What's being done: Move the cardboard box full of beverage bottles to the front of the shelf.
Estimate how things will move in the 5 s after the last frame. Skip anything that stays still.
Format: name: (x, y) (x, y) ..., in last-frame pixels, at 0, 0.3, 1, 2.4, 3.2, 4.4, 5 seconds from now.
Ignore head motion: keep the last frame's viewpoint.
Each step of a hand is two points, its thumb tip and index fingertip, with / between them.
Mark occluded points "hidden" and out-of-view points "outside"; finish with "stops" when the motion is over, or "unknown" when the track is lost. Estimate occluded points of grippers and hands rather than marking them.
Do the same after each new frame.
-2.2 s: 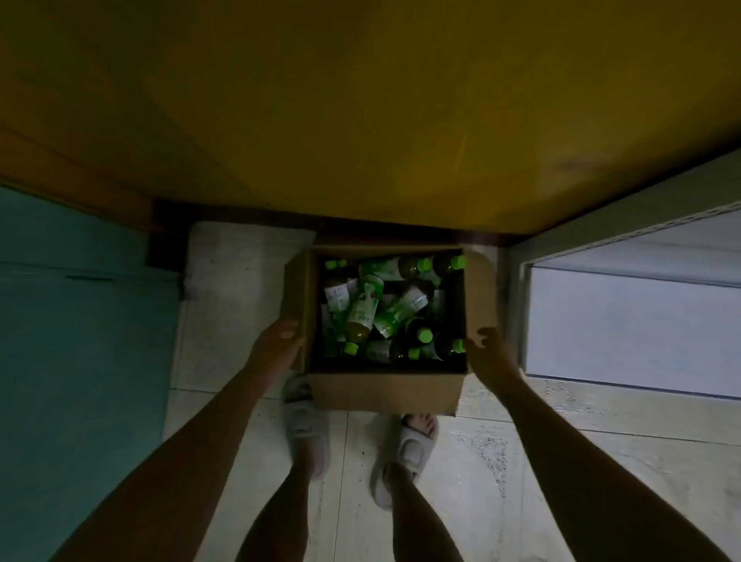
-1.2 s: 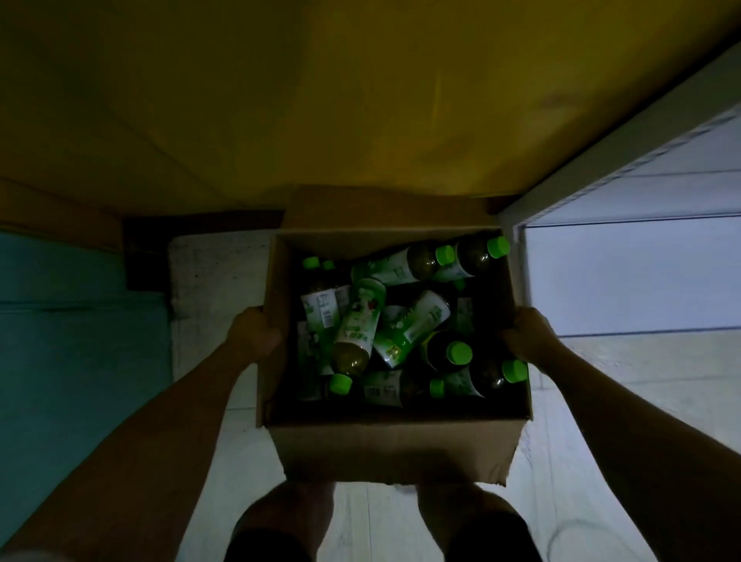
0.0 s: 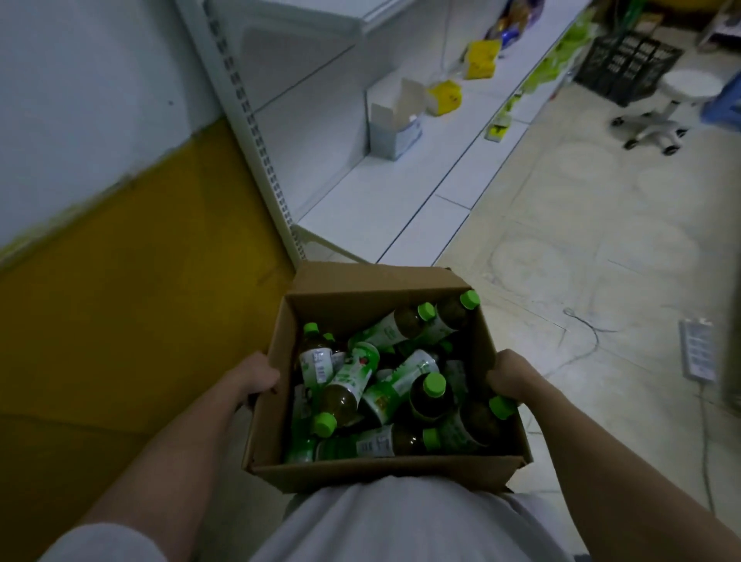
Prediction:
open cardboard box: (388, 380) (493, 331) (625, 203) (693, 58) outside outside (649, 8)
left hand: (273, 379)/(272, 385) (382, 324)/(378, 328) (545, 167)/(537, 173) (640, 44)/(632, 53) outside outside (663, 2)/(660, 8)
right hand: (489, 377)/(493, 378) (607, 337)/(609, 338) (736, 210)/(734, 216) outside outside outside outside

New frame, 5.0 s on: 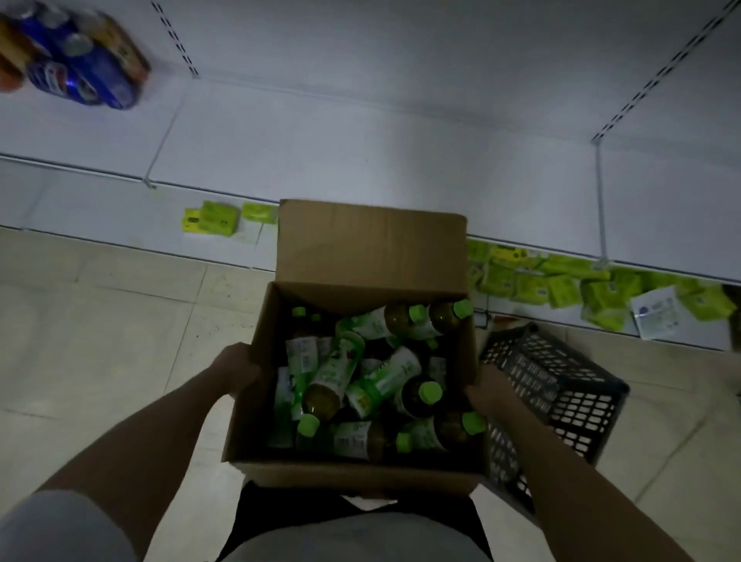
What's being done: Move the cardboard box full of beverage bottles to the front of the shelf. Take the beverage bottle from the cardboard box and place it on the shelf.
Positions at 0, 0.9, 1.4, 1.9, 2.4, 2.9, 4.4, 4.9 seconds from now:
open cardboard box: (365, 365) (361, 370) (363, 348) (350, 380) (348, 418) (349, 416) (347, 357) (347, 357)
green tea bottle: (330, 381) (330, 381) (330, 381) (330, 381) (330, 381) (330, 381) (341, 332) (336, 334)
green tea bottle: (418, 397) (418, 397) (418, 397) (418, 397) (418, 397) (418, 397) (371, 349) (370, 344)
left hand: (253, 374)/(250, 373) (299, 355)/(296, 356) (308, 342)/(306, 337) (319, 332)/(312, 325) (322, 350)/(313, 336) (333, 359)/(328, 347) (340, 352)/(337, 326) (341, 337)/(333, 318)
right hand: (467, 388)/(478, 395) (420, 373)/(422, 375) (409, 363)/(412, 369) (384, 346)/(385, 355) (383, 367)/(390, 377) (373, 363)/(378, 372) (369, 359)/(378, 339) (365, 342)/(384, 327)

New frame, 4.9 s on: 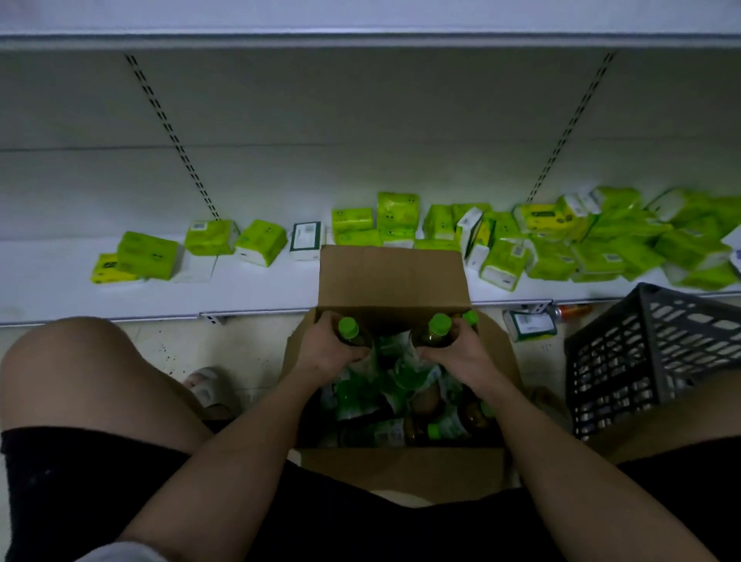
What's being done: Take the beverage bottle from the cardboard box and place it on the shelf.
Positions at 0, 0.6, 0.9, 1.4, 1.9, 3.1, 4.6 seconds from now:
green tea bottle: (357, 362) (313, 177) outside outside outside outside outside
green tea bottle: (421, 357) (404, 180) outside outside outside outside outside
left hand: (372, 351)/(348, 325) (320, 147)/(297, 92) outside outside outside outside outside
right hand: (415, 351)/(435, 325) (401, 154)/(425, 121) outside outside outside outside outside

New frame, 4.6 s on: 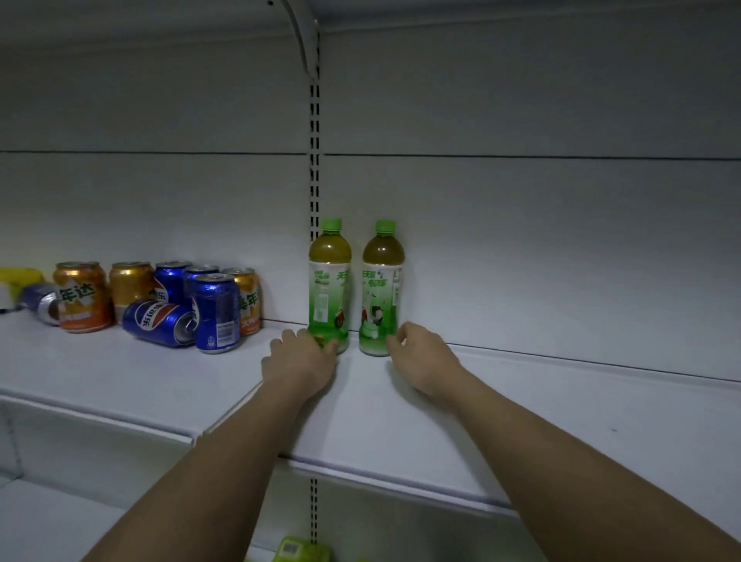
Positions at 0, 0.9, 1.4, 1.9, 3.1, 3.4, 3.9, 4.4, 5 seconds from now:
green tea bottle: outside outside outside outside outside outside outside outside (623, 433)
left hand: (335, 338)/(307, 336) outside outside outside outside outside outside outside (574, 316)/(540, 329)
right hand: (391, 335)/(395, 343) outside outside outside outside outside outside outside outside

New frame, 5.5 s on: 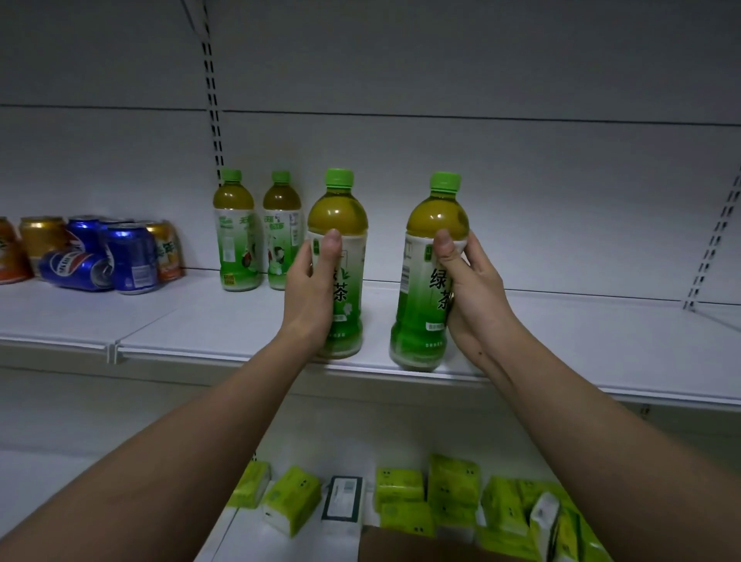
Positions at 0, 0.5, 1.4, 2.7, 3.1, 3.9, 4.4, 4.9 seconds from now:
green tea bottle: (337, 265) (343, 265) (318, 245) (318, 235) stops
green tea bottle: (430, 272) (426, 273) (372, 247) (359, 235) (363, 230) stops
left hand: (337, 223)/(330, 233) (365, 266)/(342, 256) (341, 286)/(305, 248) (335, 280)/(308, 249) (326, 290)/(311, 286) (421, 470)/(407, 466) outside outside
right hand: (438, 233)/(435, 221) (425, 308)/(442, 277) (361, 291)/(381, 264) (349, 273)/(369, 251) (371, 289)/(379, 290) (437, 472)/(453, 488) outside outside

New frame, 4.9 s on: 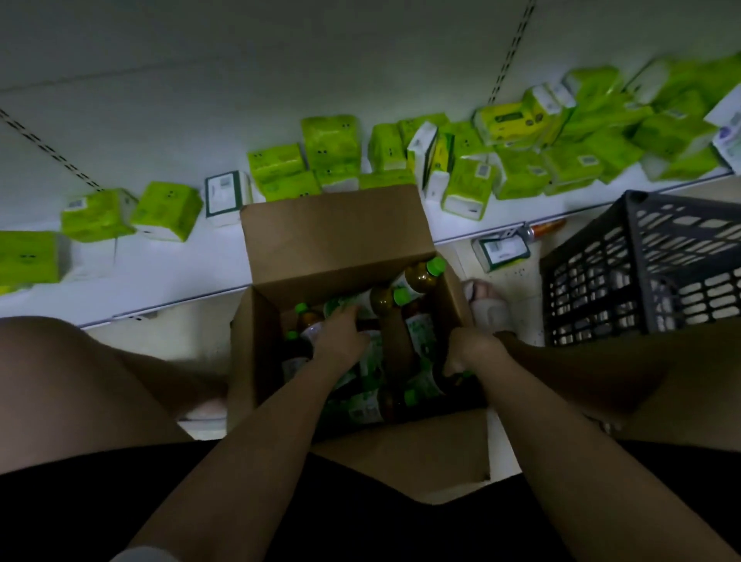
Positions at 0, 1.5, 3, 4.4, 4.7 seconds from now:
green tea bottle: (365, 305) (343, 317) hidden hidden hidden
green tea bottle: (437, 380) (407, 331) hidden hidden hidden
left hand: (368, 329)/(361, 308) (365, 319)/(333, 293) unknown
right hand: (448, 371)/(457, 368) (387, 341)/(407, 305) unknown

